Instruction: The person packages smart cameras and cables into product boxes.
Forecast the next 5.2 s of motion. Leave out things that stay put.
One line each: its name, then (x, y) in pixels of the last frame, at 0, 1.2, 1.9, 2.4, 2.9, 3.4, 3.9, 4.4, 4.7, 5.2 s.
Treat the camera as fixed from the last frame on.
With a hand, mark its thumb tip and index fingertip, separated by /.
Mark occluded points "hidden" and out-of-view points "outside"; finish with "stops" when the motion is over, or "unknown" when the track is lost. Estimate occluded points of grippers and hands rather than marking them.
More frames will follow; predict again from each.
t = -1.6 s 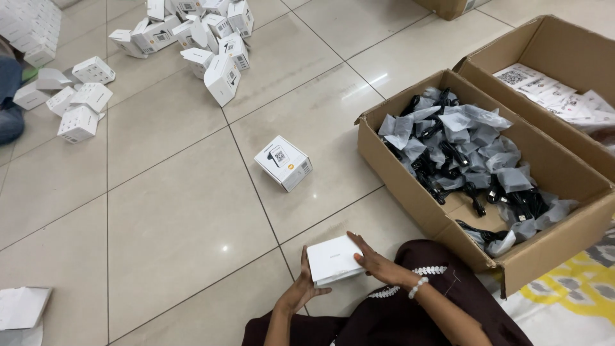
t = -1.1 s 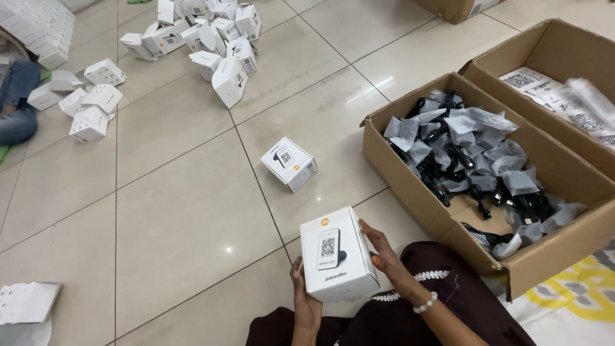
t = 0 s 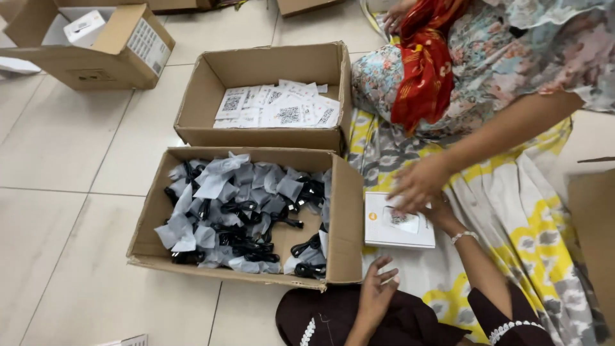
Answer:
white product box with QR code picture: (125, 342) outside outside outside outside outside outside outside outside outside
left hand: (395, 278)/(385, 256) outside outside outside outside outside outside outside outside (276, 311)/(264, 297)
right hand: (412, 203)/(415, 193) outside outside/(239, 340) outside/(263, 327) outside/(281, 322) outside outside outside outside (273, 219)/(267, 211)

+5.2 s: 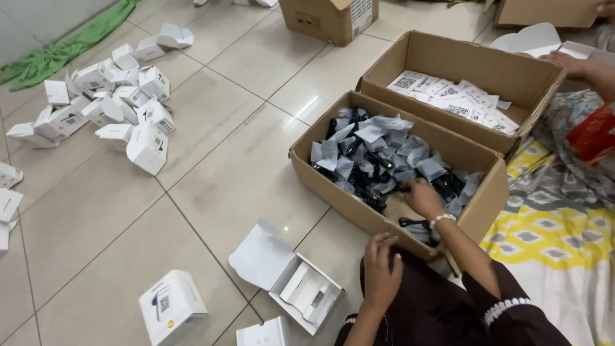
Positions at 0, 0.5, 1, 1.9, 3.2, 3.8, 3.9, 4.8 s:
coiled black USB cable: (406, 187) (384, 192) (300, 287) (318, 296) hidden (315, 294) stops
power adapter in translucent wrap: hidden hidden hidden (397, 202) (322, 304) (331, 327) (340, 334) (333, 292)
left hand: (391, 253)/(386, 238) (394, 241)/(378, 222) (295, 293)/(293, 286) (355, 276)/(338, 259) (298, 303)/(311, 294) outside/(307, 308) outside/(326, 312) (328, 322)/(300, 284)
right hand: (404, 193)/(401, 184) (378, 198)/(378, 186) (315, 286)/(314, 285) (392, 201)/(393, 194) (327, 294)/(315, 285) (330, 298)/(327, 309) (331, 306)/(327, 315) (344, 300)/(328, 281)

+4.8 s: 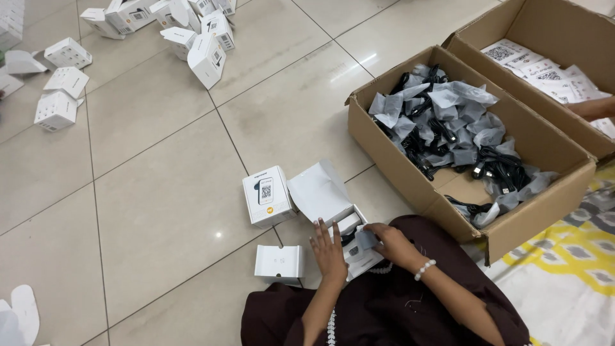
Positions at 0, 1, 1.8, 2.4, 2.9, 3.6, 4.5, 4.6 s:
white cardboard insert: (279, 262) (279, 262) (279, 262) (265, 275) (335, 235) (338, 237) (345, 238) (345, 235)
power adapter in translucent wrap: (365, 238) (345, 241) (340, 238) (344, 237) hidden hidden hidden hidden
left hand: (349, 264)/(332, 223) (337, 249)/(333, 243) (335, 250)/(328, 235) (234, 300)/(237, 264) (319, 267)/(300, 219) (327, 266)/(308, 231) (336, 272)/(316, 229) (343, 265)/(319, 227)
right hand: (373, 248)/(363, 227) (357, 243)/(346, 231) (352, 249)/(338, 228) (291, 289)/(278, 261) (363, 245)/(353, 199) (368, 243)/(352, 203) (375, 247)/(356, 212) (375, 245)/(356, 212)

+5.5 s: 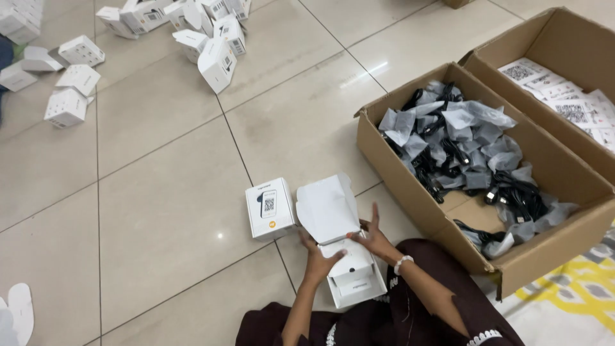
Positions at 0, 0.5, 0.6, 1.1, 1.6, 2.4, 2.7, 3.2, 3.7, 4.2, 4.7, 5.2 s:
white product box with QR code picture: (350, 264) (348, 251) (349, 257) (349, 260) (341, 258) (343, 278) (343, 280) (345, 271) (600, 297) (562, 298) (581, 287) hidden
left hand: (351, 256)/(307, 222) (326, 248)/(325, 245) (337, 257)/(329, 246) (346, 283)/(302, 248) (349, 305)/(322, 262) (316, 278)/(311, 260) (344, 301)/(308, 262) (318, 271)/(321, 265) outside/(520, 269) (553, 329)/(519, 300) (436, 258)/(438, 241) (241, 222)/(240, 222)
right hand: (348, 235)/(375, 203) (364, 241)/(365, 236) (368, 254)/(365, 245) (380, 267)/(396, 219) (380, 290)/(363, 248) (367, 263)/(359, 247) (367, 283)/(360, 252) (376, 279)/(372, 260) outside (609, 321)/(614, 317) (581, 302)/(610, 307) (290, 214)/(295, 199)

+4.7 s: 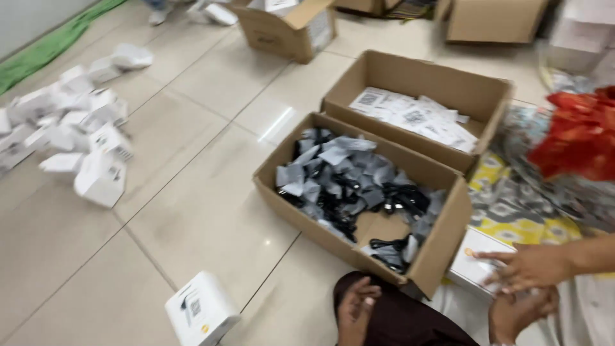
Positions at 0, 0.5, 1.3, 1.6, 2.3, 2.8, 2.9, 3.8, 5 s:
white product box with QR code picture: (202, 309) (202, 309) (282, 312) (269, 338) (274, 338) outside outside (301, 340) (309, 328)
white cardboard insert: hidden hidden hidden hidden hidden hidden hidden (306, 344) outside
left hand: (370, 298)/(366, 280) outside outside outside outside outside outside outside outside
right hand: (489, 277)/(508, 271) (223, 319)/(225, 298) (307, 311)/(314, 312) (312, 309)/(320, 296) (301, 340)/(310, 339) outside/(306, 345) outside (279, 328)/(279, 315) outside

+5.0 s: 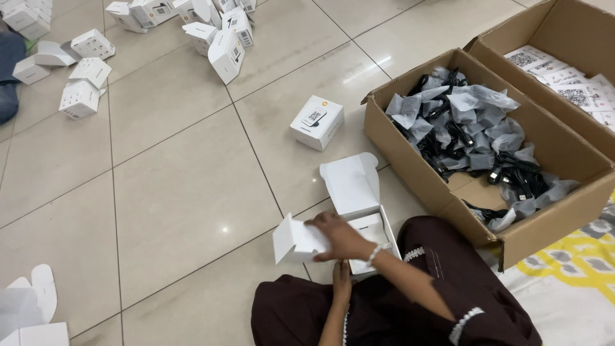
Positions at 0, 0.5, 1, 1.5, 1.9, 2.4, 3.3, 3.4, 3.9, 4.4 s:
white cardboard insert: (300, 240) (307, 258) stops
coiled black USB cable: hidden hidden hidden (472, 177) (367, 239) (380, 241) hidden hidden hidden hidden
power adapter in translucent wrap: hidden hidden hidden hidden hidden (483, 163) (419, 213) (404, 223) (369, 245) (370, 243)
left hand: (345, 259)/(344, 255) (378, 246)/(371, 237) (482, 229)/(482, 220) (439, 215)/(424, 181) (362, 248)/(365, 241) (478, 201)/(479, 196) (407, 200)/(419, 200) (394, 220)/(399, 214) (375, 267)/(360, 218) (373, 249)/(365, 238)
right hand: (317, 265)/(305, 224) (398, 214)/(399, 194) (481, 212)/(478, 211) (470, 184)/(478, 178) (376, 244)/(371, 240) (482, 172)/(480, 162) (435, 230)/(419, 212) (435, 223)/(416, 207) (377, 231)/(375, 236) (375, 260)/(363, 228)

